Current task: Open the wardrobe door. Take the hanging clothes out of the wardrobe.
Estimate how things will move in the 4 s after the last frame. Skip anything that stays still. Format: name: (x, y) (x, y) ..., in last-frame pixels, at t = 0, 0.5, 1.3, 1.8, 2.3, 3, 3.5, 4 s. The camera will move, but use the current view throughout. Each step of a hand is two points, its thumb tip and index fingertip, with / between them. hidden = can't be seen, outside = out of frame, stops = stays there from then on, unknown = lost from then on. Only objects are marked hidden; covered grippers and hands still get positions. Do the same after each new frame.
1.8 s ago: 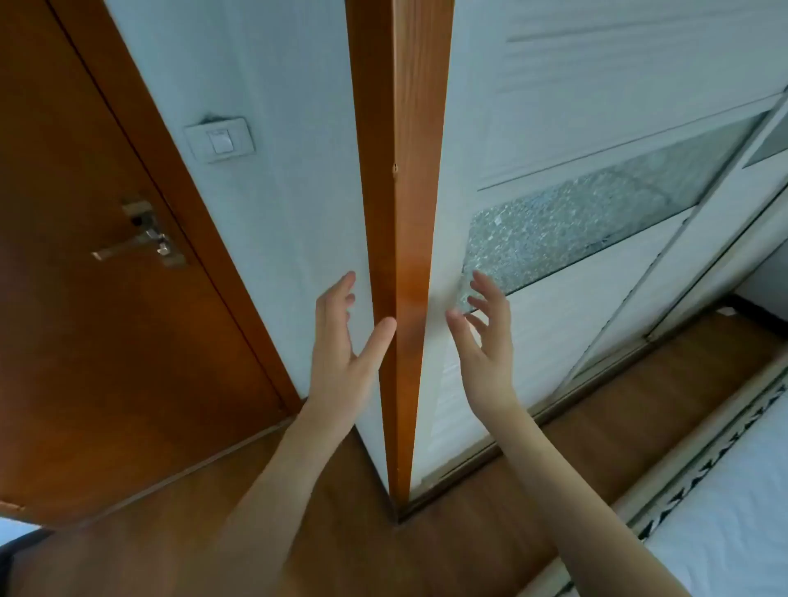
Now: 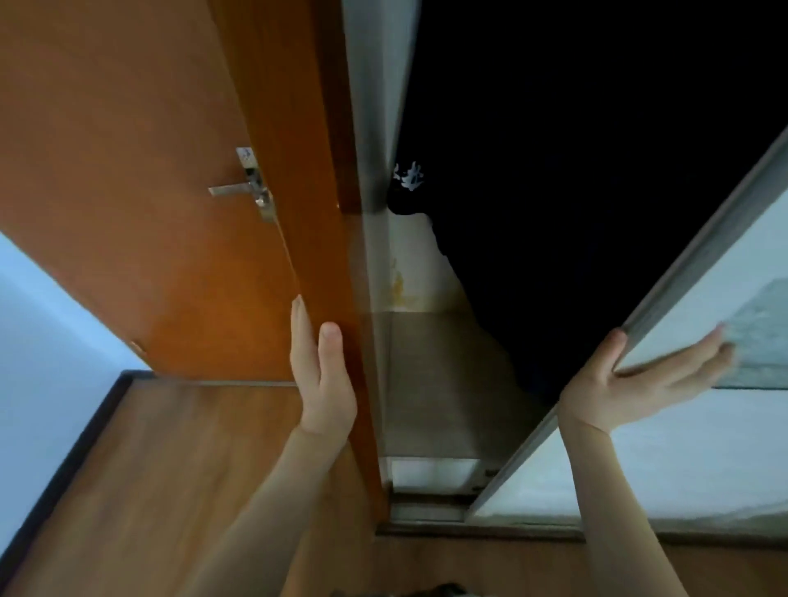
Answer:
navy shorts on a purple hanger: (480, 185) (480, 185) (480, 185) (480, 185) (480, 185) (480, 185) (484, 155) (460, 126)
gray T-shirt on a blue hanger: hidden (727, 168) (727, 168) (727, 168) (727, 168) (727, 168) (717, 128) outside

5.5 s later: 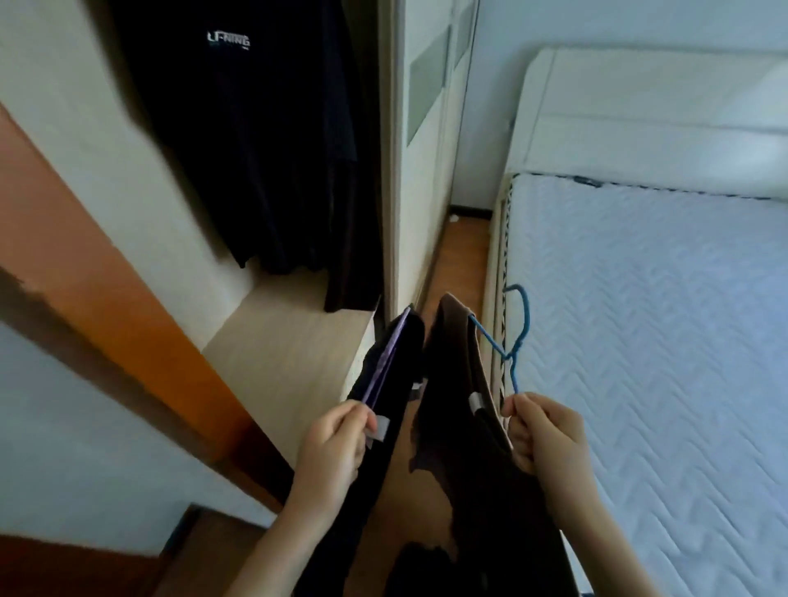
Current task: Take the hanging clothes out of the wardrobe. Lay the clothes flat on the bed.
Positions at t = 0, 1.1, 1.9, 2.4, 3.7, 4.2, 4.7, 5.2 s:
navy shorts on a purple hanger: (367, 449) outside outside outside outside outside outside outside
gray T-shirt on a blue hanger: (480, 492) outside outside hidden outside outside outside outside
left hand: (363, 405)/(371, 434) outside outside unknown

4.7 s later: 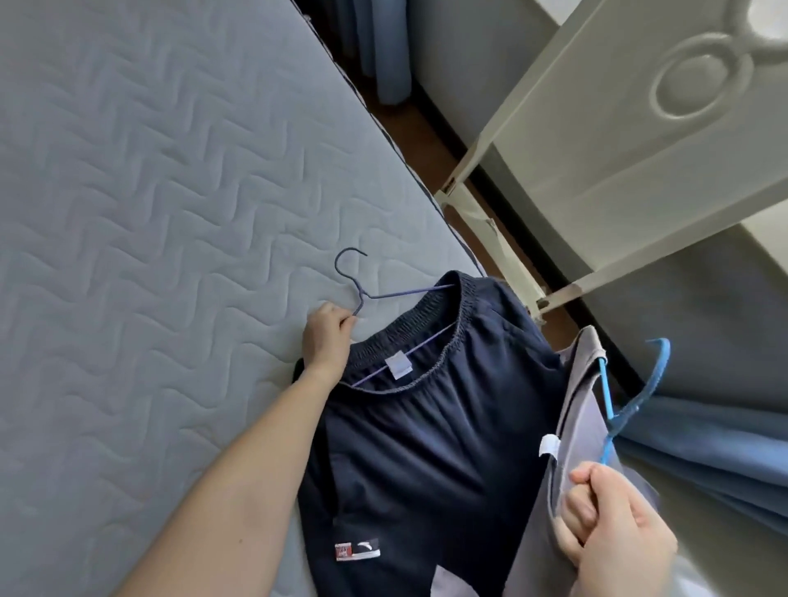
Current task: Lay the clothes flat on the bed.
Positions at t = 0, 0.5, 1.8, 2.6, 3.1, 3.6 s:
navy shorts on a purple hanger: (425, 462) (452, 472) (458, 465) stops
gray T-shirt on a blue hanger: (560, 517) outside hidden outside outside (156, 583)
left hand: (351, 321)/(351, 330) (353, 316)/(356, 310) unknown
right hand: (593, 472)/(573, 486) outside unknown

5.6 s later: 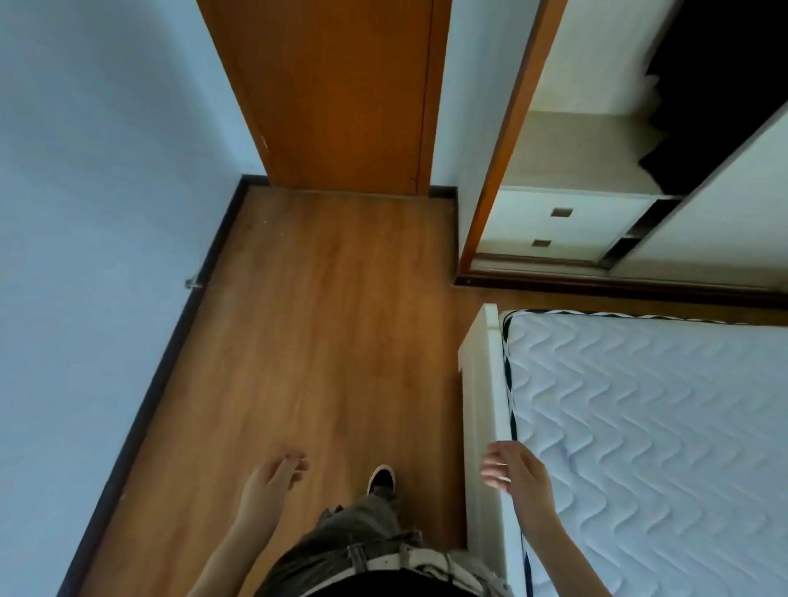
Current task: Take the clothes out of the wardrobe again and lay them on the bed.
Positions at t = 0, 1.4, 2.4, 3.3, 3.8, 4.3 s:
black Li-Ning T-shirt on a blue hanger: (708, 55) (708, 55) (708, 55) outside outside outside
black trousers on a purple hanger: (714, 123) (714, 123) (714, 123) outside outside (714, 221)
left hand: (293, 457)/(307, 466) (499, 120)/(505, 126) outside outside outside outside
right hand: (501, 449)/(486, 456) (589, 155)/(578, 155) outside outside outside outside

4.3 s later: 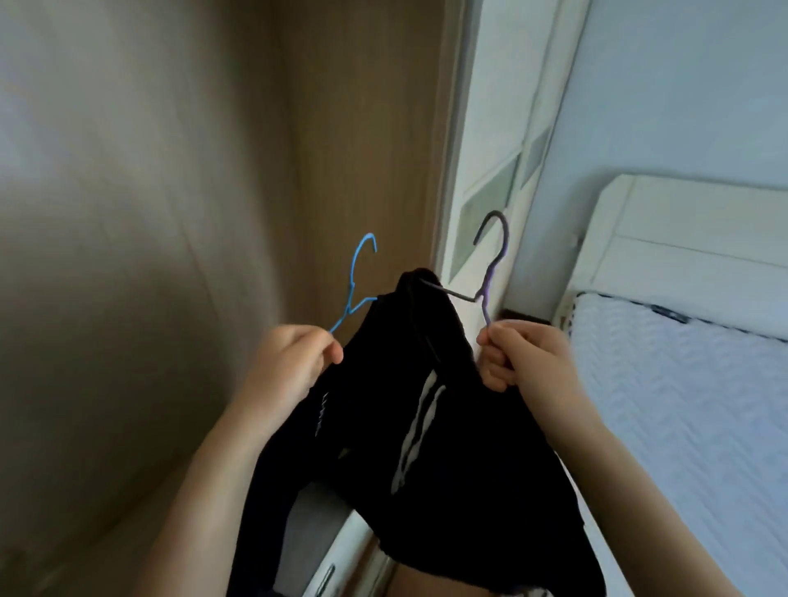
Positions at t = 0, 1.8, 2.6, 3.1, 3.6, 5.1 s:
black Li-Ning T-shirt on a blue hanger: (308, 455) hidden hidden hidden hidden outside
black trousers on a purple hanger: (480, 480) hidden hidden hidden hidden outside

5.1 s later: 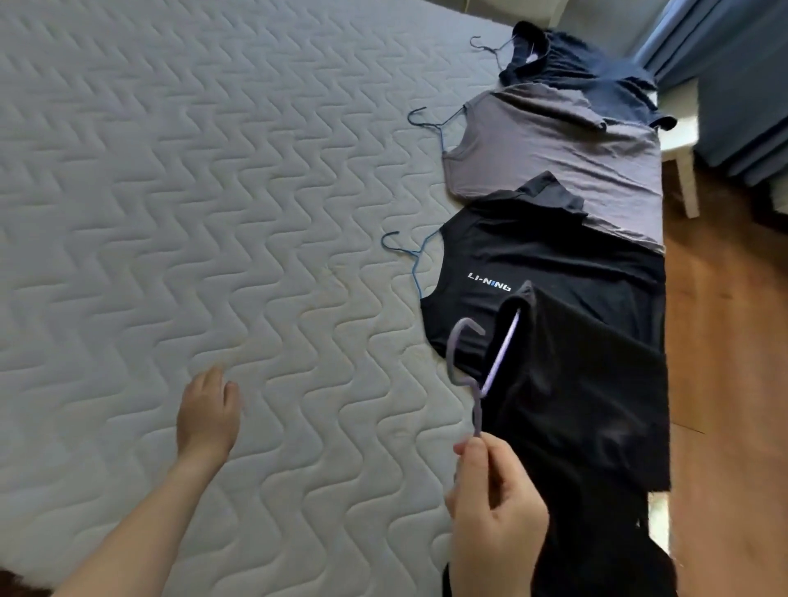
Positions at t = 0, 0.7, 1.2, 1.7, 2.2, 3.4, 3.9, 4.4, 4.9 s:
black trousers on a purple hanger: (579, 455) (446, 448) (459, 445) stops
left hand: (223, 388)/(219, 374) (174, 428)/(164, 403) (176, 433)/(165, 407) (142, 552)/(174, 539) outside outside outside outside outside
right hand: (471, 441)/(451, 449) (256, 421)/(256, 431) (257, 417)/(261, 413) (413, 535)/(371, 538) outside outside outside outside outside

